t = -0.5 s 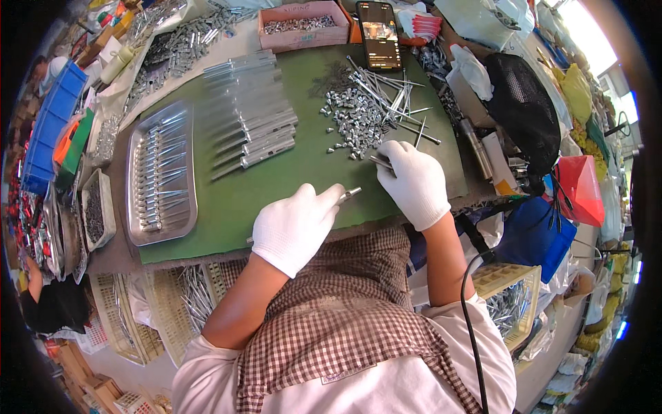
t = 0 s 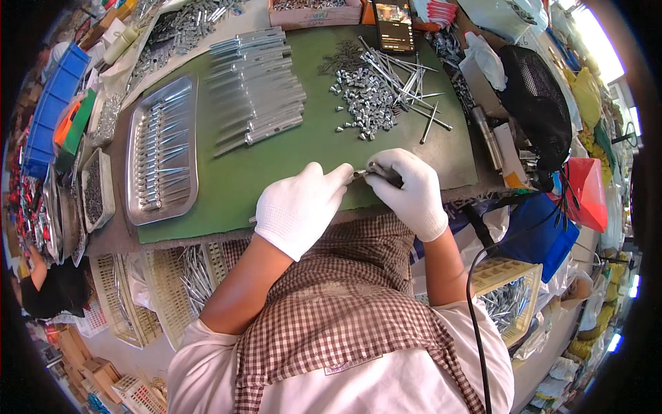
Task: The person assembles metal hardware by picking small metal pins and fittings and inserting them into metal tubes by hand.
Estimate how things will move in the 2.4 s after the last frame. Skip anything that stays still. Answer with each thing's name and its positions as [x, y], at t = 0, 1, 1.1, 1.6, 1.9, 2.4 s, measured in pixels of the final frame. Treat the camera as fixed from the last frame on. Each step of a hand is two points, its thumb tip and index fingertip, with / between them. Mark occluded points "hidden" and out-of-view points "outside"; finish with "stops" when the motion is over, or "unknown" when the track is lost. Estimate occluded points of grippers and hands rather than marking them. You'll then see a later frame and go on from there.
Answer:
short dark metal hand tool: [385, 173] [375, 168] [384, 156] [375, 160] [391, 150] hidden
left hand: [339, 189]/[341, 175] [335, 189]/[343, 173] [338, 187]/[346, 170] [336, 190]/[337, 176] [345, 184]/[343, 159] [345, 185]/[342, 157]
right hand: [373, 178]/[375, 163] [362, 170]/[357, 155] [391, 129]/[368, 141] [389, 127]/[366, 168] [404, 127]/[379, 161] unknown

